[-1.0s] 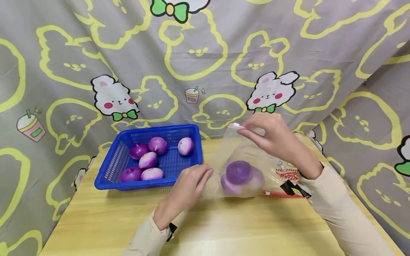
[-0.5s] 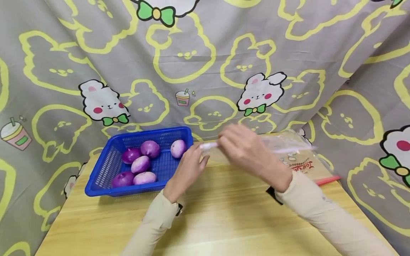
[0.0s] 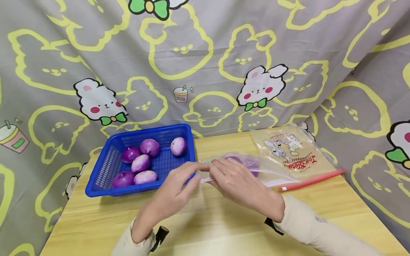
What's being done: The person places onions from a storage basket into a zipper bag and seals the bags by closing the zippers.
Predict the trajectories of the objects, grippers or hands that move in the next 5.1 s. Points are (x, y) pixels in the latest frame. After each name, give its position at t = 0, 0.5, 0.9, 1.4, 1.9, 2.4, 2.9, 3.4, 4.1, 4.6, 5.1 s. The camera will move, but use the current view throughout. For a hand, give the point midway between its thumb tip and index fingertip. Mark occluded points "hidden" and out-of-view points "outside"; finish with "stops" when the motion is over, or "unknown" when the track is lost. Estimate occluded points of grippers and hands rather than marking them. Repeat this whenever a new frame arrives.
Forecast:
clear zipper bag with pale pink zipper: (247, 171) (231, 172) (227, 170) (228, 171) (213, 171) (210, 172) (216, 172) (217, 174) (222, 176) stops
left hand: (206, 174) (207, 189) (212, 172) (219, 170) (220, 207) (214, 198) (201, 203) (230, 207) (208, 201) (170, 185) (140, 174)
right hand: (210, 179) (252, 180) (241, 162) (243, 160) (233, 159) (233, 159) (240, 156) (239, 166) stops

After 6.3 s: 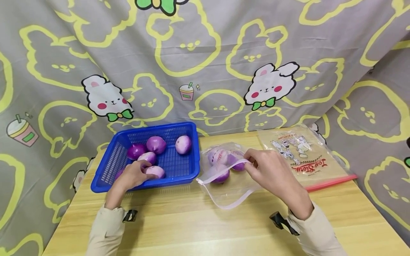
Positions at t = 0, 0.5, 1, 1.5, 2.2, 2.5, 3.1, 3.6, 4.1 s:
clear zipper bag with pale pink zipper: (227, 175) (228, 175) (228, 174) (229, 174) (229, 174) (231, 172) (229, 167) (228, 169) (230, 174)
pale purple onion: (154, 172) (152, 170) (157, 167) (168, 171) (195, 180) (215, 189) (234, 181) (229, 181) (227, 179)
left hand: (153, 173) (151, 169) (157, 167) (167, 173) (194, 185) (215, 193) (237, 187) (231, 185) (216, 174)

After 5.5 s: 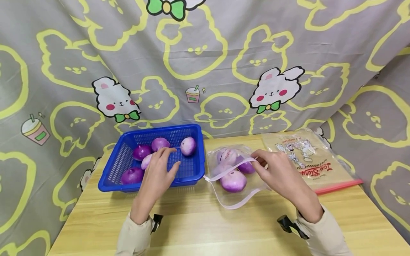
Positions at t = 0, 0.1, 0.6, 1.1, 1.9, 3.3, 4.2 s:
dark purple onion: (132, 176) (132, 176) (133, 176) (134, 175) (135, 174) (161, 149) (238, 199)
left hand: (177, 157) (174, 157) (149, 159) (133, 170) (134, 172) (162, 151) (233, 207)

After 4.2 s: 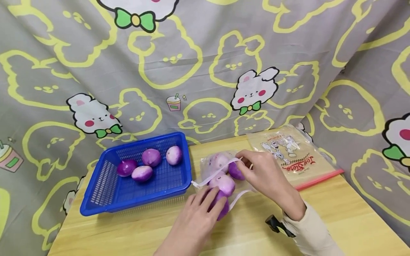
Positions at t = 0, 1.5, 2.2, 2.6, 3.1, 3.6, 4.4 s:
clear zipper bag with pale pink zipper: (223, 178) (218, 176) (221, 173) (222, 171) (218, 176) (216, 176) (215, 177)
dark purple onion: (218, 205) (211, 187) (208, 183) stops
left hand: (219, 212) (220, 205) (212, 201) (205, 201) (206, 207) (184, 193) (152, 178)
right hand: (237, 162) (233, 162) (242, 154) (247, 146) (238, 149) (228, 147) (227, 150)

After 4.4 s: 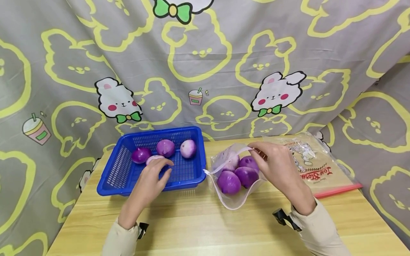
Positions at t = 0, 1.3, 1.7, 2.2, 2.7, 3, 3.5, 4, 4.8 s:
purple and white onion: (155, 161) (159, 164) (161, 166) (162, 165) (162, 162) (164, 161) (169, 160) (177, 159) (202, 166)
left hand: (171, 169) (158, 165) (159, 167) (161, 166) (160, 163) (162, 163) (167, 162) (176, 162) (202, 173)
right hand: (250, 149) (253, 155) stops

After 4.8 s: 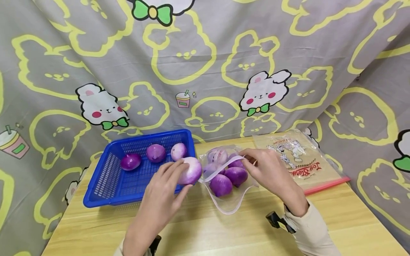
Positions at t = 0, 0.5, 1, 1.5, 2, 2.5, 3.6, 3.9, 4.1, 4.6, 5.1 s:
clear zipper bag with pale pink zipper: (227, 177) (226, 175) (225, 174) (226, 174) (221, 174) (223, 173) (234, 178) (234, 173) (235, 172) (229, 182) (226, 182)
dark purple onion: (220, 186) (220, 186) (220, 186) (220, 186) (220, 186) (220, 186) (244, 180) (247, 173) (253, 167) (254, 176) hidden
purple and white onion: (188, 171) (226, 191) (226, 185) (220, 185) (218, 185) (216, 187) (223, 188) (224, 181) (224, 175) (218, 177) (219, 176)
left hand: (190, 178) (228, 200) (228, 195) (237, 203) (227, 190) (229, 205) (209, 183) (205, 174) (200, 167) (189, 160) (191, 170)
right hand: (241, 159) (239, 160) (238, 161) (238, 160) (231, 165) (234, 161) (254, 154) (265, 179) (272, 167) (271, 159) (232, 165)

